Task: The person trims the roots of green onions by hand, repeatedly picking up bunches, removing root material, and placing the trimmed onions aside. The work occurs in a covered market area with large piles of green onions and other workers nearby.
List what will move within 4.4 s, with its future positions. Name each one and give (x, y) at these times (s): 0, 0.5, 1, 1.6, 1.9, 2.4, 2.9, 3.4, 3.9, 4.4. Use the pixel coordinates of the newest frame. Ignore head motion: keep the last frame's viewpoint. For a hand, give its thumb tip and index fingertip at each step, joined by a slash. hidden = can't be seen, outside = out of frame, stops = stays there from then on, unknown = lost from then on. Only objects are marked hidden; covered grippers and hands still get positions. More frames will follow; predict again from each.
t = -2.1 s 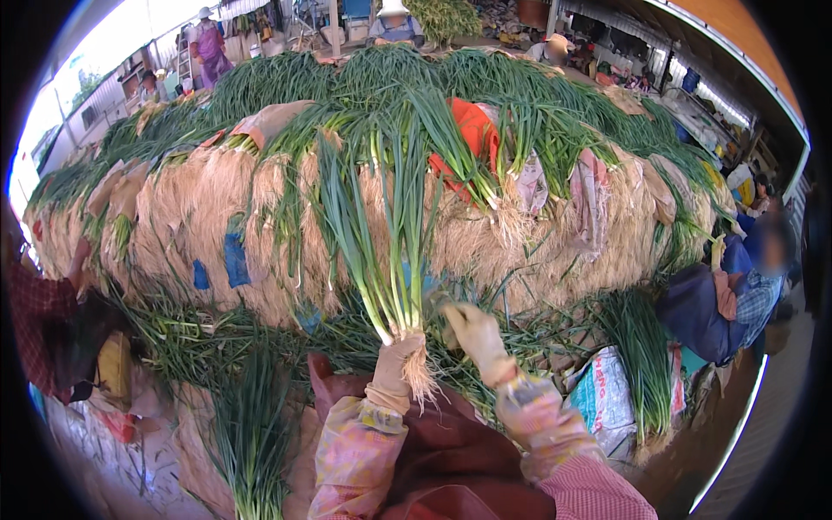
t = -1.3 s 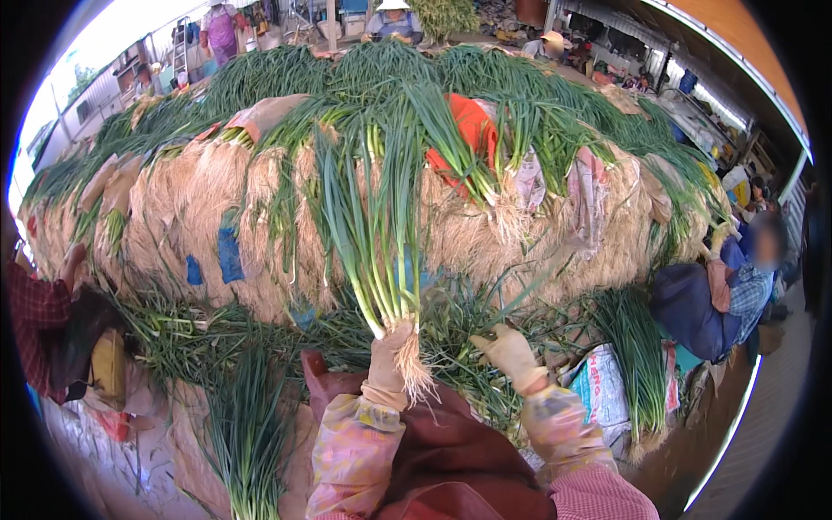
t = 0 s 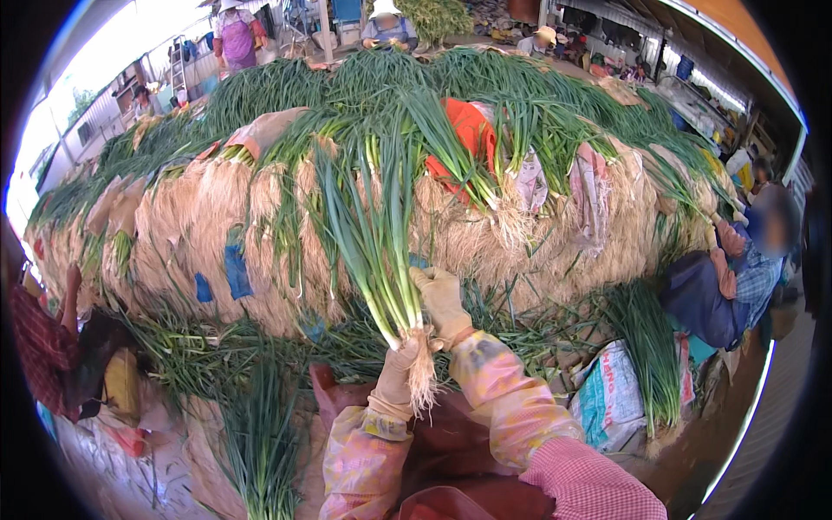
large bunch of green onions: (382, 260) (375, 265) (366, 266) (387, 269) (370, 270) (353, 265) (353, 266) (379, 254) (372, 264) (340, 277)
small bunch of green onions: (458, 162) (458, 162) (458, 162) (458, 162) (458, 162) (458, 162) (431, 186) hidden hidden hidden
left hand: (416, 343)/(426, 330) (411, 341)/(416, 332) (401, 344)/(407, 320) (417, 335)/(432, 329) (404, 357)/(414, 319) (404, 352)/(411, 327) (400, 332)/(403, 316) (414, 341)/(420, 331) (393, 336)/(407, 328) (370, 358)/(379, 315)
right hand: (413, 269)/(410, 280) (466, 366)/(468, 359) (474, 347)/(474, 363) (429, 355)/(432, 349) (499, 337)/(498, 340) (493, 242)/(499, 231) (477, 243)/(473, 247) (421, 350)/(425, 342) (461, 314)/(459, 312) (407, 327)/(422, 322)

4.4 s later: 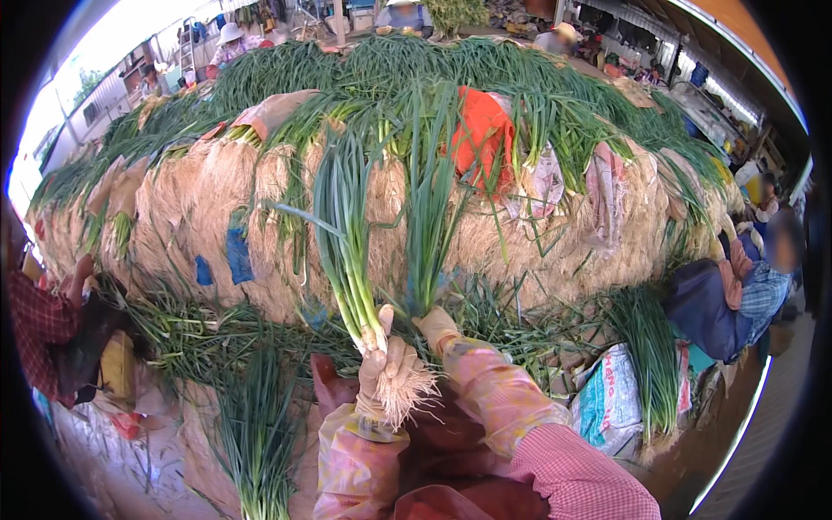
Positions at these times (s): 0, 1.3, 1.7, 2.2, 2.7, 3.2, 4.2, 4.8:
large bunch of green onions: (351, 266) (390, 264) (388, 267) (388, 270) (388, 265) (375, 255) (390, 265) (394, 262)
left hand: (379, 354)/(389, 309) (442, 336)/(438, 327) (436, 336)/(429, 327) (436, 339)/(428, 331) (437, 338)/(430, 333) (373, 339)/(399, 330) (417, 336)/(426, 335) (425, 344)/(436, 338)
right hand: (413, 320)/(429, 314) (465, 290)/(468, 290) (436, 315)/(452, 312) (442, 284)/(457, 290) (458, 291)/(454, 301) (476, 376)/(481, 367) (460, 301)/(457, 291) (455, 264)/(457, 271)

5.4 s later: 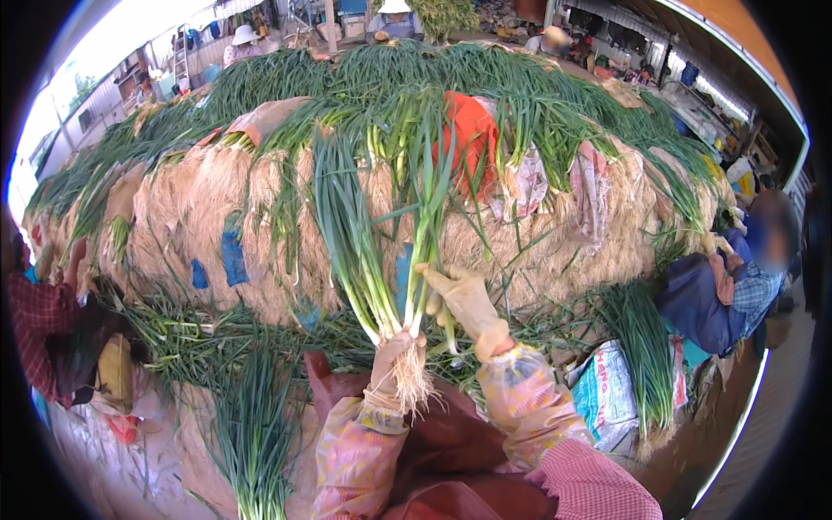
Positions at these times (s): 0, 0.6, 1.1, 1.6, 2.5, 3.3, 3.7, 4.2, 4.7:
large bunch of green onions: (380, 260) (369, 261) (381, 263) (340, 281) (347, 334) (289, 440) (287, 475) (294, 458) hidden
left hand: (403, 338)/(411, 326) (398, 335)/(408, 323) (416, 336)/(417, 330) (340, 353)/(358, 346) (356, 467)/(346, 446) (333, 515)/(325, 515) outside (320, 485)/(328, 481) (282, 463)/(273, 463)
right hand: (432, 269)/(423, 273) (453, 328)/(449, 333) (436, 315)/(437, 298) (462, 179)/(469, 168) (366, 300)/(350, 301) (343, 324)/(345, 322) (450, 287)/(448, 289) (515, 320)/(509, 319) (550, 351)/(546, 351)

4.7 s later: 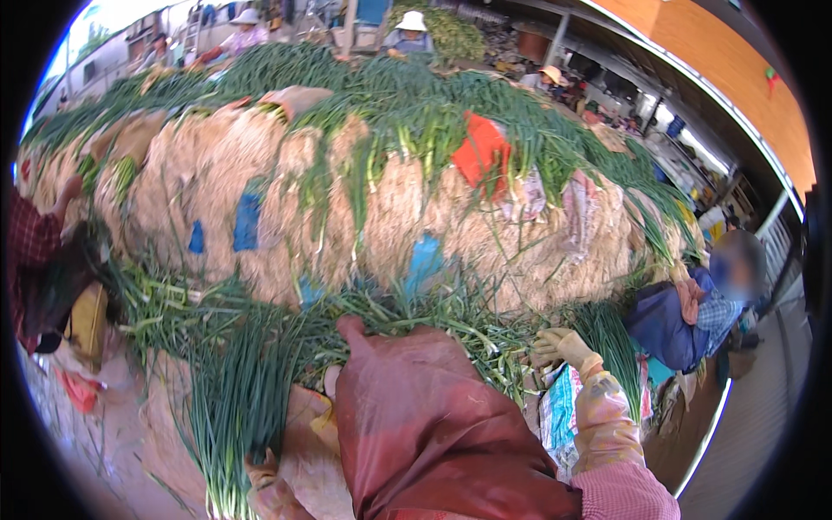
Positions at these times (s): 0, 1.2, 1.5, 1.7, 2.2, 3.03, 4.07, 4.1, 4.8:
single green onion: hidden hidden (516, 162) (521, 163) (503, 161) (472, 206) (471, 191) (463, 189) (451, 177)
left hand: (260, 449)/(248, 450) (430, 275)/(430, 273) (436, 269)/(435, 267) (442, 266)/(442, 264) (436, 260)/(439, 261) (445, 266)/(453, 274) (429, 253)/(442, 255) (421, 251)/(433, 253) (416, 260)/(422, 235)
right hand: (545, 334)/(539, 337) (530, 292)/(531, 287) (507, 204)/(518, 198) (507, 201)/(528, 192) (489, 210)/(496, 213) (500, 269)/(491, 272) (515, 292)/(512, 298) (509, 302)/(509, 308) (505, 221)/(508, 228)

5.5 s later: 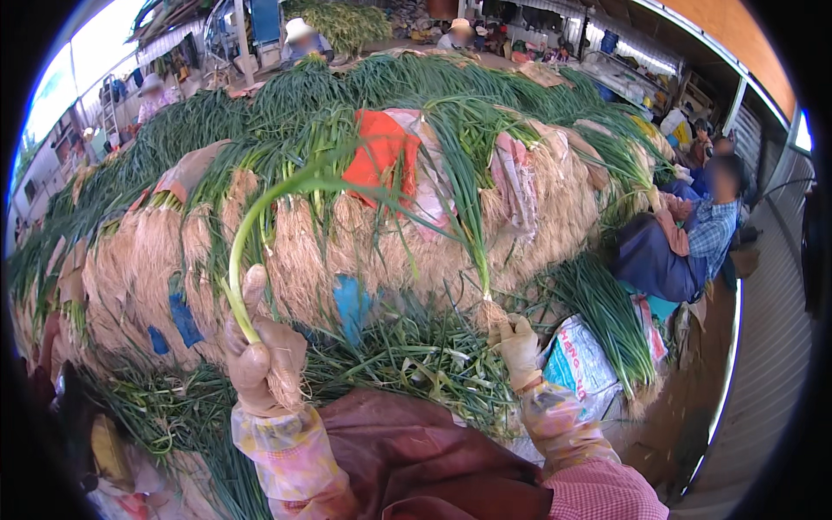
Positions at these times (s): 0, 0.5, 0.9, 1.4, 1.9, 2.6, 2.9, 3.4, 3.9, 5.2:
single green onion: (250, 221) (385, 278) (382, 292) (375, 290) (373, 291) (362, 292) (373, 290) (380, 289) (385, 291) (364, 287)
thin bunch of green onions: (473, 227) (466, 257) (440, 301) (436, 303) (432, 305) (416, 308) (432, 304) (433, 297) (442, 299) (415, 306)
left hand: (263, 350)/(266, 271) (406, 364)/(417, 359) (417, 376)/(420, 372) (419, 383)/(414, 369) (412, 378)/(410, 372) (405, 374)/(401, 369) (410, 374)/(406, 369) (401, 367)/(400, 360) (404, 376)/(399, 372) (392, 372)/(388, 367)
right hand: (501, 320)/(499, 319) (452, 362)/(452, 358) (423, 401)/(429, 395) (423, 339)/(424, 346) (457, 358)/(465, 351) (469, 350)/(466, 352) (431, 326)/(435, 338) (424, 322)/(422, 333) (430, 318)/(435, 316) (403, 364)/(400, 371)

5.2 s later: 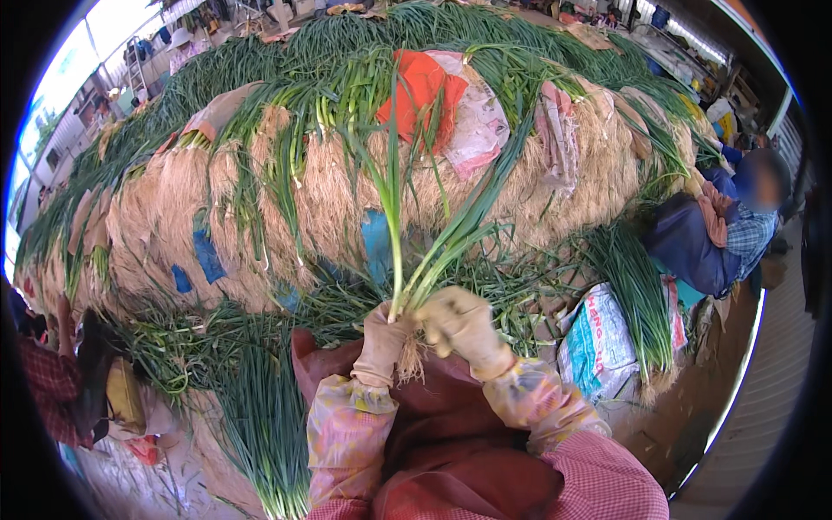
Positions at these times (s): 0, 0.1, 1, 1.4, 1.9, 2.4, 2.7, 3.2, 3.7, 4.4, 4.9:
single green onion: (394, 221) (394, 223) (402, 221) (397, 223) (398, 228) (391, 225) (398, 225) (406, 231) (323, 379) hidden hidden
thin bunch of green onions: (446, 244) (444, 245) (456, 244) (451, 252) (457, 248) (443, 248) (450, 245) (454, 256) (359, 350) (296, 454) (293, 445)
left hand: (414, 315)/(410, 309) (416, 314)/(412, 309) (419, 318)/(414, 311) (415, 314)/(420, 315) (419, 325)/(421, 314) (408, 313)/(416, 314) (414, 319)/(420, 324) (427, 343)/(428, 323) (298, 464)/(281, 435) (305, 513)/(303, 509) (307, 509)/(304, 512)
right hand: (426, 304)/(422, 313) (443, 286)/(439, 291) (397, 311)/(400, 309) (441, 315)/(438, 329) (452, 275)/(451, 291) (504, 289)/(508, 295) (425, 306)/(424, 303) (454, 318)/(449, 302) (367, 256)/(356, 257) (304, 307)/(306, 303) (424, 278)/(424, 277)

